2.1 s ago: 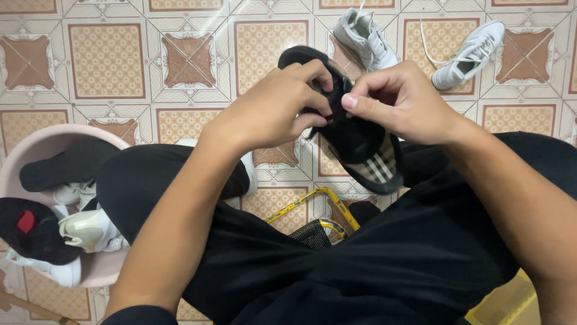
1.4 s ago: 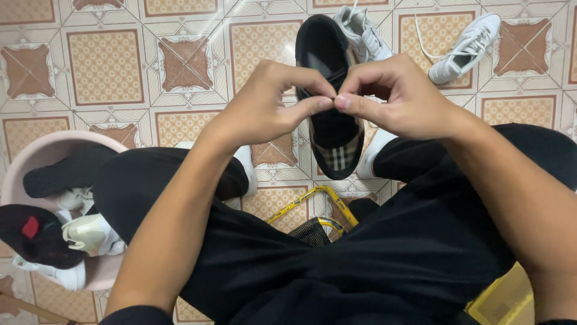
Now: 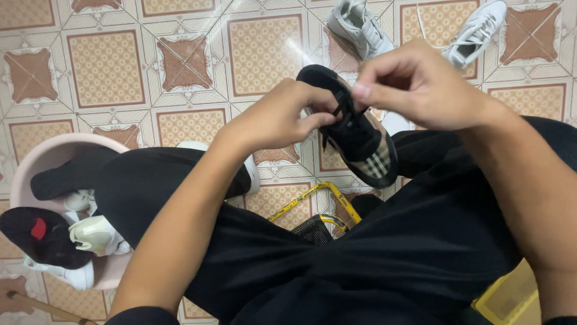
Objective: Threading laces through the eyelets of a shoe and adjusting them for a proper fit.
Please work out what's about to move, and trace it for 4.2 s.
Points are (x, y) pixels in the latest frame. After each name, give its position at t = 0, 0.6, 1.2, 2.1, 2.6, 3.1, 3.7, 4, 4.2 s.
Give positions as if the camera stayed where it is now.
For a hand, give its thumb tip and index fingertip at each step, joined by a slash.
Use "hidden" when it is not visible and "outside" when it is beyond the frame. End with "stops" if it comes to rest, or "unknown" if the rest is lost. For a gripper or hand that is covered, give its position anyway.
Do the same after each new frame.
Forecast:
black and beige plaid sneaker: (347, 125) (331, 110) (335, 119) (333, 106) (314, 93) (296, 110) (317, 106) stops
black shoelace: (344, 107) (344, 95) (348, 100) (382, 69) (409, 62) (407, 76) (340, 100) (355, 94) (357, 95)
left hand: (325, 122)/(332, 120) (319, 110)/(329, 108) (327, 117)/(336, 106) (311, 115)/(320, 112) (287, 102)/(296, 97) (283, 111)/(290, 104) (299, 108)/(307, 103) stops
right hand: (360, 93)/(360, 108) (366, 85)/(373, 108) (365, 91)/(369, 110) outside/(490, 30) unknown

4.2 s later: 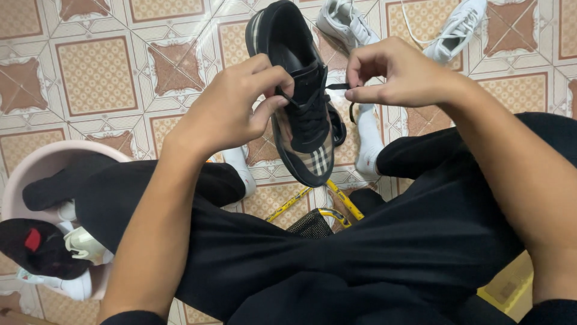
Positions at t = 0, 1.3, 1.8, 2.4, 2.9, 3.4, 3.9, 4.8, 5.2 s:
black and beige plaid sneaker: (298, 96) (299, 96) (299, 100) (291, 100) (292, 101) (299, 103) (302, 108) (270, 146) (270, 146)
black shoelace: (337, 87) (344, 75) (342, 78) (305, 107) (303, 109) (303, 112) (301, 110) (271, 132) (258, 142)
left hand: (275, 102)/(282, 96) (276, 102)/(285, 95) (276, 102)/(285, 95) (276, 101)/(285, 95) (279, 104)/(287, 97) (281, 104)/(285, 98) (289, 110)/(295, 102) (322, 103)/(311, 104) (283, 88)/(280, 82)
right hand: (352, 98)/(357, 93) (374, 59)/(379, 53) (385, 48)/(390, 38) (326, 105)/(319, 99) (322, 103)/(320, 100) (322, 101)/(320, 100) (316, 110)/(312, 108) (355, 41)/(351, 39) (319, 90)/(319, 84)

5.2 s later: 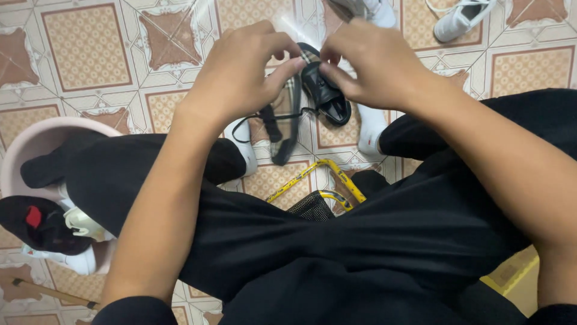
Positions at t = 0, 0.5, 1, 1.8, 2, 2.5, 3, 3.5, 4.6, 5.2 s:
black and beige plaid sneaker: (283, 117) (283, 117) (291, 119) (273, 99) (272, 65) outside outside outside outside outside
black shoelace: (268, 117) (268, 117) (283, 116) (303, 91) (313, 77) outside outside outside outside (293, 39)
left hand: (295, 63)/(292, 56) (305, 62)/(303, 45) (295, 50)/(281, 25) (295, 54)/(284, 49) (299, 19)/(288, 69) (319, 36)/(343, 54) outside outside outside outside
right hand: (332, 67)/(332, 59) (331, 112)/(332, 108) (304, 100)/(301, 114) (293, 66)/(297, 88) (321, 30)/(313, 56) (341, 33)/(326, 59) (326, 83)/(323, 103) (312, 134)/(328, 138) (307, 69)/(304, 93) (291, 124)/(305, 137)

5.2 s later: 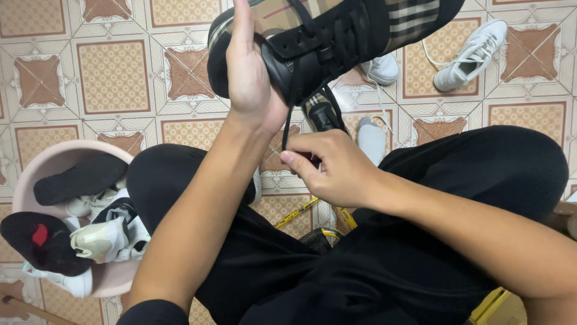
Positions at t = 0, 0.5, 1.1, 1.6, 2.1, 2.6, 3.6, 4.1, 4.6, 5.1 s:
black and beige plaid sneaker: (326, 34) (304, 36) (308, 42) (337, 56) (319, 49) (327, 55) (318, 92) (314, 125) (320, 147) (325, 141)
black shoelace: (292, 107) (302, 111) (309, 104) (329, 156) (342, 61) (345, 64) (337, 102) (318, 143) (323, 148) (331, 136)
left hand: outside (291, 60)/(296, 53) (308, 48)/(289, 25) (337, 71)/(323, 49) (320, 55)/(301, 28) (295, 43)/(288, 20) (319, 90)/(312, 68) (316, 119)/(303, 90) (310, 112)/(301, 88) (326, 134)/(319, 123)
right hand: (289, 158)/(301, 170) (306, 162)/(327, 169) (311, 159)/(319, 163) (300, 234)/(292, 224) (293, 196)/(302, 189) (350, 95)/(348, 86) (352, 120)/(340, 106) (336, 144)/(336, 146) (337, 141)/(340, 143) (343, 129)/(345, 130)

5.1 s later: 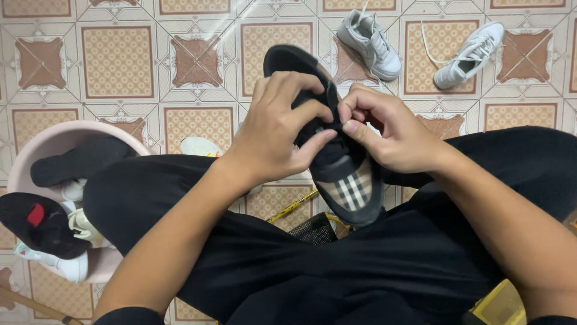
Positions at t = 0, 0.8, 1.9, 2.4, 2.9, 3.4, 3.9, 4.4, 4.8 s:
black and beige plaid sneaker: (328, 140) (325, 154) (323, 142) (341, 142) (335, 109) (334, 107) (336, 105) (348, 105) (349, 105)
black shoelace: (334, 135) (331, 143) (323, 144) (335, 136) (336, 116) (331, 118) (338, 118) (348, 114) (351, 113)
left hand: (329, 133)/(322, 122) (317, 144)/(318, 140) (316, 145)/(318, 139) (325, 126)/(314, 118) (319, 118)/(317, 111) (312, 119)/(314, 112) (316, 119)/(320, 96) (313, 119)/(311, 80) (313, 115)/(322, 85)
right hand: (347, 128)/(349, 129) (338, 143)/(328, 141) (330, 141)/(334, 151) (337, 124)/(339, 137) (347, 112)/(347, 129) (342, 116)/(344, 133) (366, 123)/(365, 139) (377, 108)/(378, 126) (382, 100)/(378, 119)

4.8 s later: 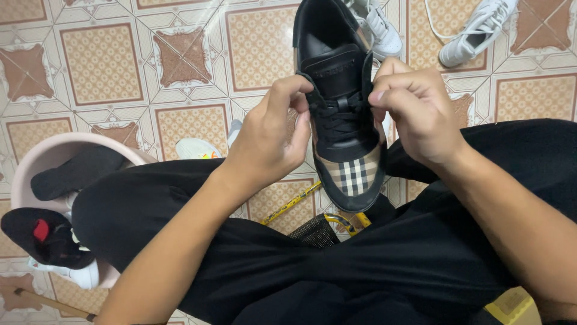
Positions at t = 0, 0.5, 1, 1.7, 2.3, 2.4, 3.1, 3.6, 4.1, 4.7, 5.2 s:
black and beige plaid sneaker: (340, 104) (337, 110) (340, 127) (331, 132) (324, 135) (326, 134) (316, 132) (315, 128) (317, 116) stops
black shoelace: (343, 112) (341, 117) (352, 119) (339, 135) (333, 142) (333, 141) (331, 138) (327, 137) (356, 105) (327, 126) (356, 98)
left hand: (302, 116)/(308, 87) (311, 125)/(316, 105) (304, 126)/(306, 123) (300, 139)/(303, 137) (291, 144)/(304, 140) (290, 144)/(303, 141) (288, 141)/(299, 136) (286, 136)/(297, 134) (289, 129)/(297, 126) (286, 134)/(302, 128) (286, 134)/(304, 127)
right hand: (377, 95)/(373, 116) (370, 106)/(364, 122) (393, 109)/(395, 130) (360, 136)/(362, 131) (359, 138)/(365, 135) (358, 139)/(367, 143) (357, 143)/(355, 146) (350, 136)/(350, 143) (417, 82)/(407, 99) (343, 117)/(349, 136) (426, 43)/(418, 61)

